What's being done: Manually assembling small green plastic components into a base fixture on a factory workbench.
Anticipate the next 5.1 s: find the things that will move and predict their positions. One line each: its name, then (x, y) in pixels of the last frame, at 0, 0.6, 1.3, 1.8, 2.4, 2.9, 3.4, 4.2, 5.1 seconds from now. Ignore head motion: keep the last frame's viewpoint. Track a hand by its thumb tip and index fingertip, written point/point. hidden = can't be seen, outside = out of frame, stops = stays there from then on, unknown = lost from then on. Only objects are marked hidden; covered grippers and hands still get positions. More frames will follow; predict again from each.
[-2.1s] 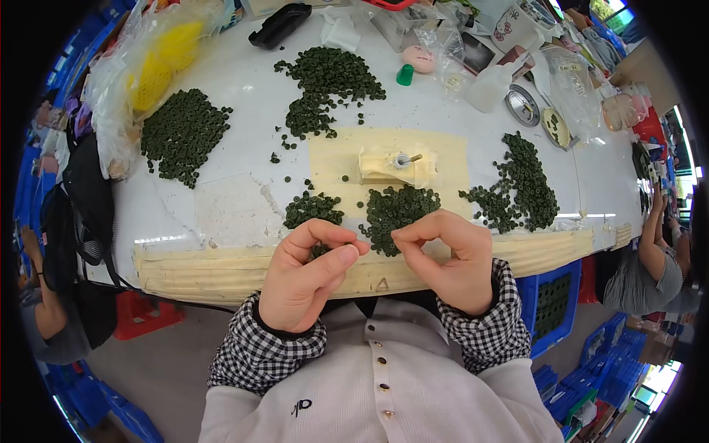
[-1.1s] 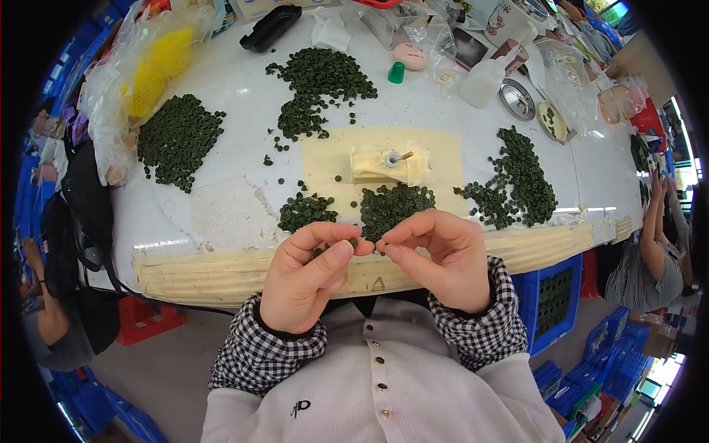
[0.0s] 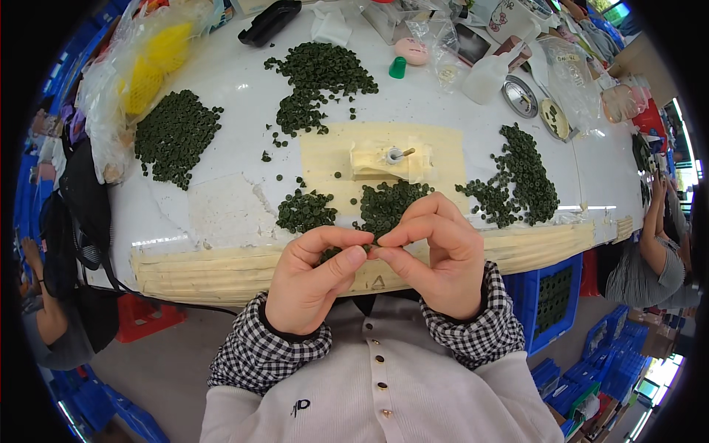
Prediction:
handful of small green plastic parts: (328, 255) (325, 256) (332, 263) (323, 265) (322, 269) (316, 274) (314, 274) (276, 252) (268, 260)
small green plastic disc: (376, 244) (367, 249) (375, 263) (371, 259) (369, 257) (363, 262) (360, 262) hidden hidden
small green plastic cap: (366, 248) (366, 250) (374, 263) (370, 259) (368, 257) (362, 262) (359, 262) hidden hidden
left hand: (352, 253)/(364, 238) (358, 258)/(357, 242) (367, 270)/(372, 264) (361, 262)/(369, 257) (361, 262)/(367, 256) (354, 267)/(358, 261) (353, 267)/(356, 260) (266, 219)/(288, 212) (263, 237)/(281, 214)
right hand: (386, 254)/(388, 240) (386, 256)/(382, 242) (382, 262)/(384, 252) (384, 260)/(379, 246) (382, 262)/(377, 249) (376, 266)/(372, 253) (372, 266)/(368, 250) (359, 228)/(365, 222) (364, 227)/(364, 225)

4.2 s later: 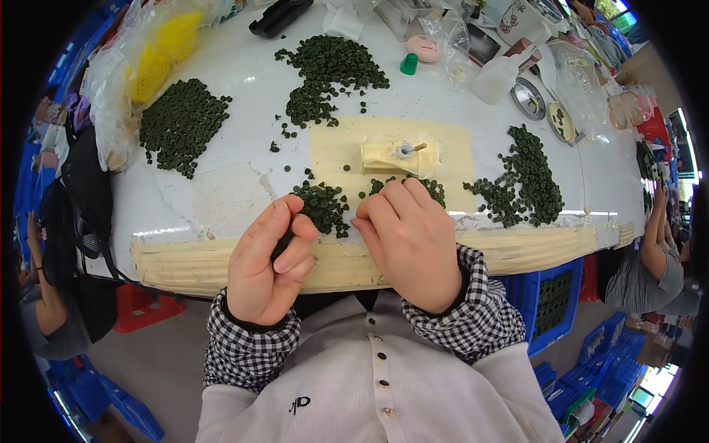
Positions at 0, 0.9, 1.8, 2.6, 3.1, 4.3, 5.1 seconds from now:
handful of small green plastic parts: (282, 244) (274, 251) hidden hidden hidden hidden (327, 249)
small green plastic cap: hidden hidden (300, 226) (307, 228) hidden (336, 237) (363, 239)
left hand: (273, 209)/(296, 203) (270, 227)/(289, 205) (285, 229)/(302, 210) (292, 232)/(309, 212) unknown
right hand: (366, 223)/(373, 216) (371, 222)/(372, 219) (414, 231)/(421, 222) (389, 246)/(398, 236) (393, 238)/(404, 236) (429, 236)/(434, 230) (404, 247)/(399, 238)

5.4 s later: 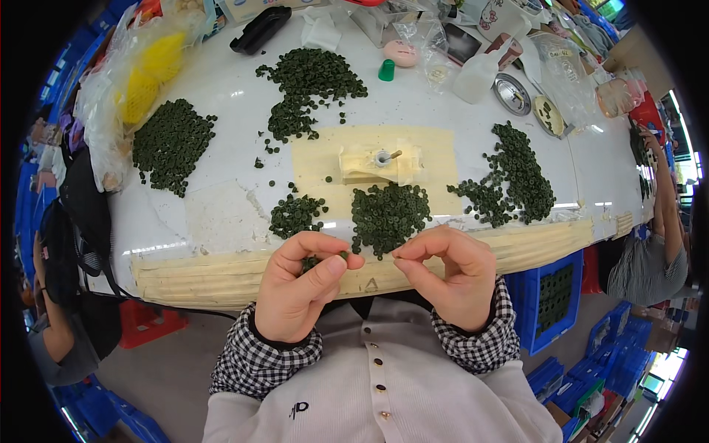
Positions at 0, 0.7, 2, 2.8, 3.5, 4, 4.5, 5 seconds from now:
handful of small green plastic parts: (309, 264) (317, 265) (316, 267) (320, 271) (320, 278) (314, 276) (311, 277) (271, 266)
small green plastic cap: (343, 255) (357, 257) (363, 249) (369, 265) (371, 278) (364, 272) (358, 268) hidden
small green plastic disc: (395, 258) (368, 255) (365, 249) (370, 264) (372, 278) (365, 271) (360, 268) hidden
left hand: (332, 263)/(341, 246) (346, 267)/(350, 251) (355, 262)/(355, 244) (359, 275)/(363, 258) (361, 281)/(367, 277) (355, 276)/(360, 271) (350, 272)/(354, 268) (267, 232)/(285, 229)
right hand: (404, 261)/(406, 252) (383, 259)/(386, 251) (380, 252)/(381, 244) (382, 267)/(384, 257) (381, 283)/(380, 267) (382, 274)/(373, 260) (372, 272)/(367, 259) (388, 264)/(394, 257)

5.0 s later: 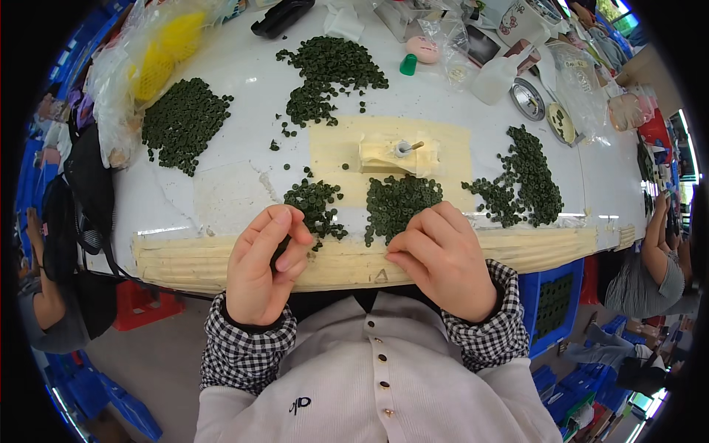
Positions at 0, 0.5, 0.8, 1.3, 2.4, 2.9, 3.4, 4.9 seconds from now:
handful of small green plastic parts: (280, 250) (309, 259) (332, 270) (332, 252) (331, 252) (324, 257) (327, 264) (305, 256)
small green plastic disc: hidden hidden (400, 239) (385, 244) (376, 244) (373, 253) (379, 259) (352, 243)
left hand: (280, 215)/(298, 213) (305, 222)/(340, 220) (349, 229)/(380, 218) (359, 250)/(362, 246) (361, 253)/(368, 235) (370, 265)/(366, 248) (372, 267)/(376, 262) (342, 248)/(347, 247)
right hand: (399, 256)/(406, 249) (403, 251)/(407, 241) (409, 240)/(413, 233) (397, 250)/(396, 236) (390, 250)/(394, 241) (386, 259)/(389, 248) (391, 262)/(397, 251) (399, 243)/(400, 233)

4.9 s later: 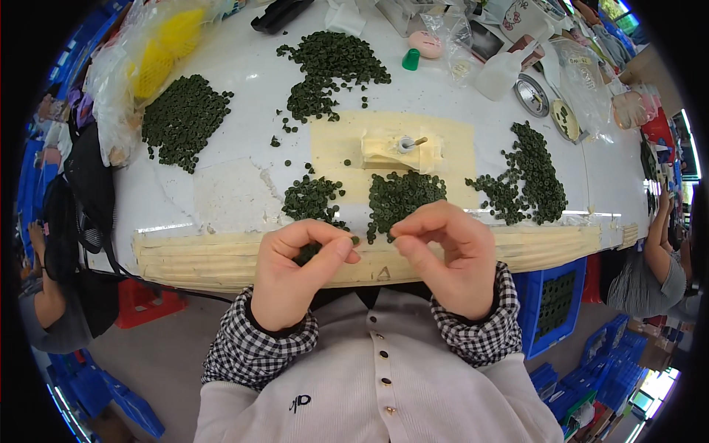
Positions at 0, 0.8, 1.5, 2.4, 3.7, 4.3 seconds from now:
handful of small green plastic parts: (307, 254) (294, 249) hidden (331, 245) (335, 254) (333, 257)
small green plastic cap: hidden hidden hidden (363, 237) (378, 249) (384, 252)
small green plastic disc: hidden hidden (424, 223) (422, 234) (394, 248) (388, 250)
left hand: (344, 245)/(349, 244) (287, 211)/(311, 209) (333, 237)/(345, 231) (350, 243)/(367, 221) (369, 262)/(372, 236) (376, 264)/(379, 244)
right hand: (402, 240)/(404, 230) (424, 239)/(432, 233) (434, 230)/(438, 220) (425, 242)/(423, 227) (404, 257)/(405, 245) (401, 253)/(405, 244)

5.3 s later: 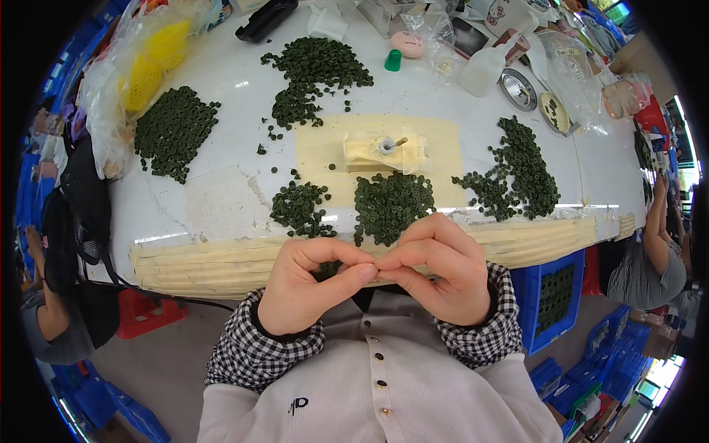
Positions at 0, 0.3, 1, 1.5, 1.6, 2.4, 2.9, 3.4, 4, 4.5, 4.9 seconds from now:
handful of small green plastic parts: (327, 270) (323, 270) (319, 270) (277, 257) (279, 268) (300, 267) (304, 267) (310, 262) (318, 256) (325, 255) (327, 259)
small green plastic disc: hidden hidden hidden hidden hidden hidden (407, 229) (408, 230) (399, 239) (389, 240) (377, 248)
left hand: (368, 271)/(374, 267) (365, 268)/(370, 265) (355, 265)/(360, 264) (276, 224)/(294, 219) (281, 226)/(300, 212) (297, 227)/(323, 219) (306, 230)/(338, 211) (316, 247)/(333, 232) (341, 249)/(356, 230) (348, 250)/(362, 234) (358, 261)/(365, 242)
right hand: (385, 270)/(387, 256) (390, 266)/(387, 254) (384, 264)/(382, 254) (409, 245)/(417, 240) (407, 244)/(415, 237) (406, 238)/(410, 230) (420, 233)/(419, 222) (420, 232)/(418, 217) (406, 248)/(397, 229) (399, 247)/(391, 231) (388, 255)/(386, 245)

